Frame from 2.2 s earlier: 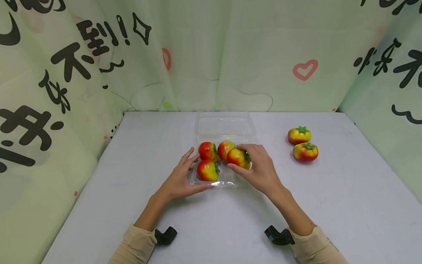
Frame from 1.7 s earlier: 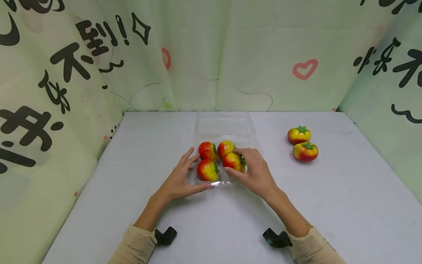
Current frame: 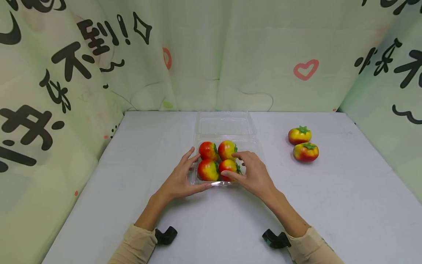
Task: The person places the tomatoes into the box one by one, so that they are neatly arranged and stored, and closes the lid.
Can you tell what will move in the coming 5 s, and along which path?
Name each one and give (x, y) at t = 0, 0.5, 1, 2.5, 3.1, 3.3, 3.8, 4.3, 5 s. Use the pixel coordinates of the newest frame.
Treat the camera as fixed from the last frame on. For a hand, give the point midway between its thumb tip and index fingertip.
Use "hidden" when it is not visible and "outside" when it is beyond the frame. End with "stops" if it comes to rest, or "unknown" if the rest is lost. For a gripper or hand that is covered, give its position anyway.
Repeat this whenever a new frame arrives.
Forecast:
right hand: (233, 164) (240, 162) (251, 156) (282, 142) (293, 141) (295, 142) (299, 143) (303, 146) (307, 150)

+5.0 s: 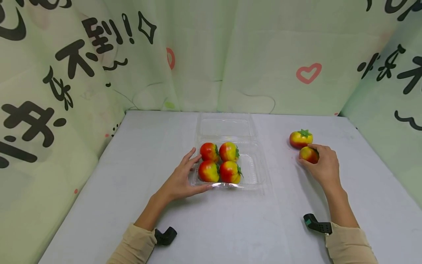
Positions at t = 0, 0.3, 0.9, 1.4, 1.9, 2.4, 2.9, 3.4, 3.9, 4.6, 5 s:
red and yellow tomato: (309, 155) (310, 156) (306, 153) (301, 152) (295, 151) (288, 151) (283, 149) (277, 147) (270, 146) (259, 146) (255, 147)
right hand: (308, 153) (308, 153) (307, 150) (302, 149) (297, 148) (290, 146) (286, 145) (280, 142) (274, 142) (263, 142) (258, 143)

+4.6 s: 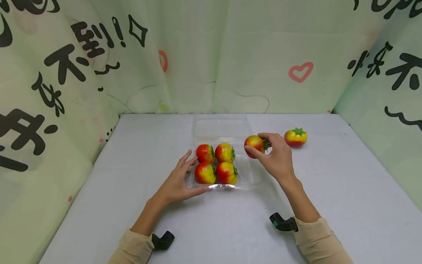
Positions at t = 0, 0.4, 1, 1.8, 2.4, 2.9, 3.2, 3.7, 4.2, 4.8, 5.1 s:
red and yellow tomato: (255, 146) (250, 147) (245, 150) (243, 154) stops
right hand: (258, 141) (253, 143) (248, 146) (246, 149) (249, 149) (256, 149) (260, 148) (267, 146) (272, 142) (282, 135) (286, 133)

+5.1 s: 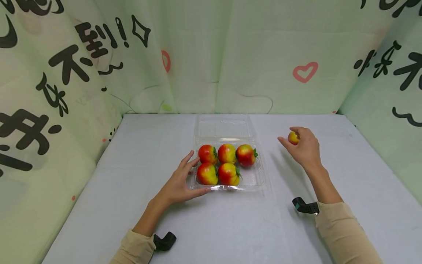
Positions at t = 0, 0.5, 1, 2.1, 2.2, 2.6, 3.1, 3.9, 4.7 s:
red and yellow tomato: (298, 138) (298, 137) (299, 138) (302, 139) (301, 140) (295, 140) (286, 142) (270, 149) (256, 159)
right hand: (290, 134) (296, 134) (298, 135) (303, 139) (302, 138) (298, 139) (290, 143) (276, 150) (262, 160)

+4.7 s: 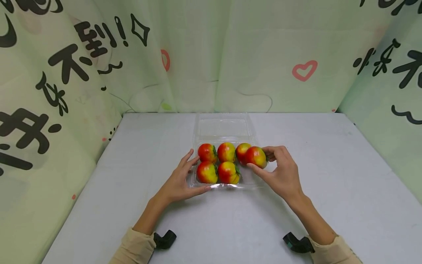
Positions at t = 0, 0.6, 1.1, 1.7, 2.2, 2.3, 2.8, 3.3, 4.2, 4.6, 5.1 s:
red and yellow tomato: (256, 158) (251, 163) (248, 170) stops
clear plastic box lid: (224, 127) (224, 127) (224, 127) (224, 127) (224, 127) (224, 127) (224, 127) (225, 126) (226, 107) (228, 113) (231, 124)
right hand: (261, 159) (257, 164) (253, 169) (254, 167) (260, 149) (260, 146) (260, 134) (259, 132) (262, 124) (268, 118) (278, 124)

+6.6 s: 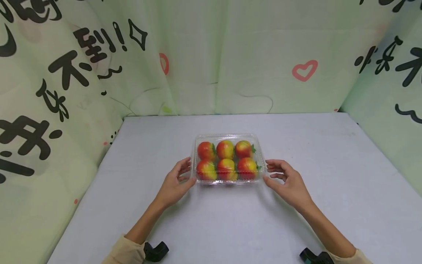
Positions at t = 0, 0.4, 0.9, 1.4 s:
left hand: (199, 167) (201, 179) (202, 182) unknown
right hand: (269, 169) (267, 175) (265, 180) unknown

